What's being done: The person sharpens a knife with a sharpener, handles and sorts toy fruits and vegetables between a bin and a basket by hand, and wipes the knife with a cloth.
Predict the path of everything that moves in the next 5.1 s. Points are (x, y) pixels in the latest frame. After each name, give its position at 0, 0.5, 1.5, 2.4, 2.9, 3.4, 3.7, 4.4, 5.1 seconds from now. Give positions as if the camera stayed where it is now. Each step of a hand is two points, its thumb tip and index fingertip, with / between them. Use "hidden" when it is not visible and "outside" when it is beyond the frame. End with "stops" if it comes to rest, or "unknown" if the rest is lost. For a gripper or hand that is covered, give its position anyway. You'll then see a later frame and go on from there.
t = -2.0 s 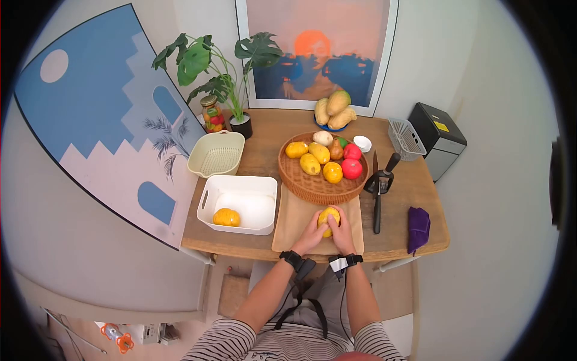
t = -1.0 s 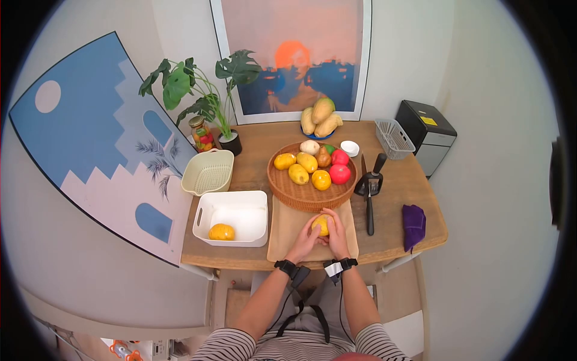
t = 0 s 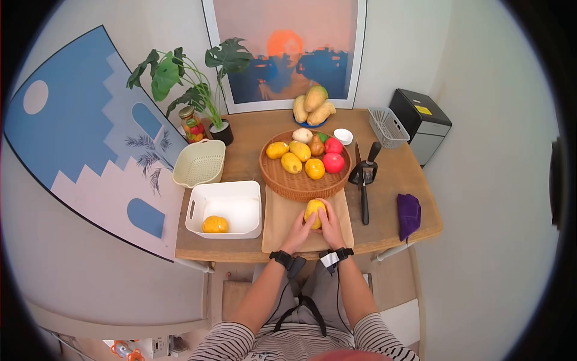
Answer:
pale yellow toy mango: (315, 213) (316, 216) (280, 164) (273, 169) stops
large orange-yellow toy mango: (215, 225) (215, 225) (215, 225) (215, 221) (315, 210) (316, 215) stops
left hand: (314, 215)/(315, 207) (316, 216)/(317, 208) (296, 174)/(275, 157) (220, 228)/(217, 217) (314, 196)/(311, 200) (316, 207)/(314, 204) (321, 213)/(316, 198) (313, 207)/(314, 204) (320, 215)/(318, 200)

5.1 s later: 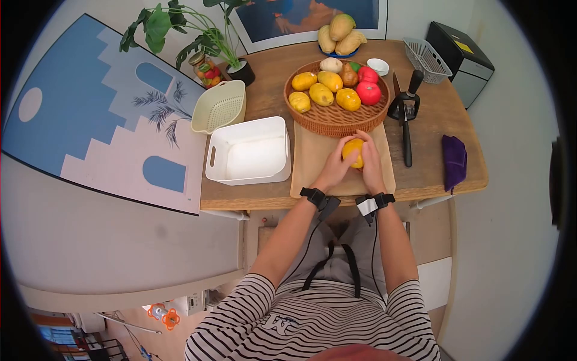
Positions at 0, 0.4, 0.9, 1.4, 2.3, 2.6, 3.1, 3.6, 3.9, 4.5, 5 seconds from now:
left hand: (356, 153)/(354, 135) (351, 148)/(356, 141) (346, 143)/(346, 137) (344, 141)/(342, 133) (352, 148)/(353, 137) (359, 155)/(357, 140) (352, 148)/(354, 140) (351, 147)/(350, 137) (359, 158)/(355, 135) (354, 151)/(356, 141) (351, 145)/(352, 143)

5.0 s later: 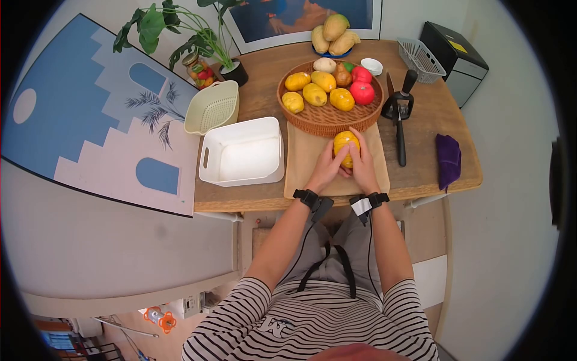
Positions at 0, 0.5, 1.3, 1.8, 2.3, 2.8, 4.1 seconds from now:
large orange-yellow toy mango: (346, 148) (346, 150) (340, 148) (342, 148) (329, 131) (322, 108) (313, 111)
glossy golden toy mango: (342, 99) (342, 99) (342, 99) (342, 99) (342, 99) (342, 99) (344, 154)
left hand: (345, 145)/(346, 143) (342, 144)/(346, 146) (325, 136)/(341, 140) (341, 146)/(339, 136) (341, 140)/(315, 118) (337, 114)/(325, 86) (338, 147)/(340, 138)
right hand: (351, 143)/(350, 132) (354, 144)/(349, 133) (341, 151)/(345, 132) (358, 142)/(345, 141) (368, 137)/(348, 140) (359, 139)/(344, 145) (351, 143)/(345, 139)

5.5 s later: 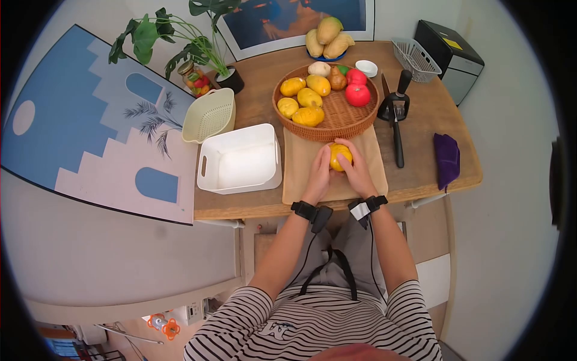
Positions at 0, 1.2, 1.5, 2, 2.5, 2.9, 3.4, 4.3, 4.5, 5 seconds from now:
large orange-yellow toy mango: (308, 116) (308, 116) (308, 116) (308, 116) (308, 116) (308, 116) (308, 116) (313, 115) (312, 114) (336, 156)
glossy golden toy mango: (340, 157) (344, 162) (339, 156) (336, 159) (342, 158) (342, 157) (332, 160) (238, 166) stops
left hand: (331, 151)/(334, 143) (343, 157)/(346, 157) (335, 152)/(338, 151) (333, 151)/(337, 146) (347, 162)/(340, 148) (337, 153)/(345, 149) (335, 161)/(331, 152) (323, 119)/(310, 103) (321, 126)/(309, 109) (338, 150)/(333, 141)
right hand: (339, 155)/(339, 142) (357, 145)/(345, 142) (352, 145)/(346, 138) (343, 150)/(339, 144) (358, 146)/(345, 147) (355, 146)/(342, 150) (361, 143)/(345, 148) (352, 145)/(346, 151) (352, 145)/(346, 152) (350, 146)/(347, 141)

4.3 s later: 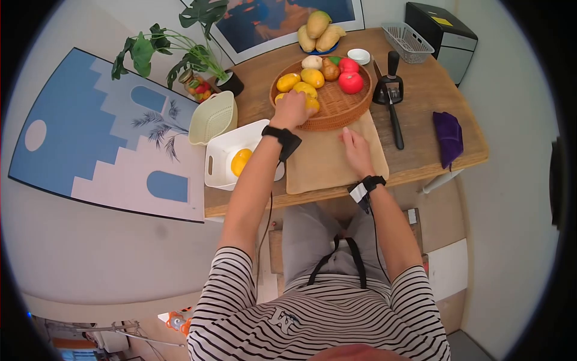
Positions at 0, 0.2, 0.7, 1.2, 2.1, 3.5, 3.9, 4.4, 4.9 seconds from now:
large orange-yellow toy mango: (307, 106) (308, 105) (333, 143) (335, 143) (331, 139) stops
left hand: (316, 108)/(303, 95) (317, 116)/(304, 101) (333, 136)/(329, 128) (327, 138)/(332, 133) (326, 135)/(327, 128) (333, 141)/(333, 136) (328, 137)/(326, 126) (332, 141)/(328, 129) (327, 139)/(334, 134)
right hand: (346, 130)/(343, 138) (346, 130)/(343, 138) (344, 131)/(342, 127) (332, 143)/(334, 130) (335, 136)/(336, 126) (335, 137)/(335, 131) (336, 137)/(334, 128) (338, 134)/(334, 126) (339, 134)/(334, 132)

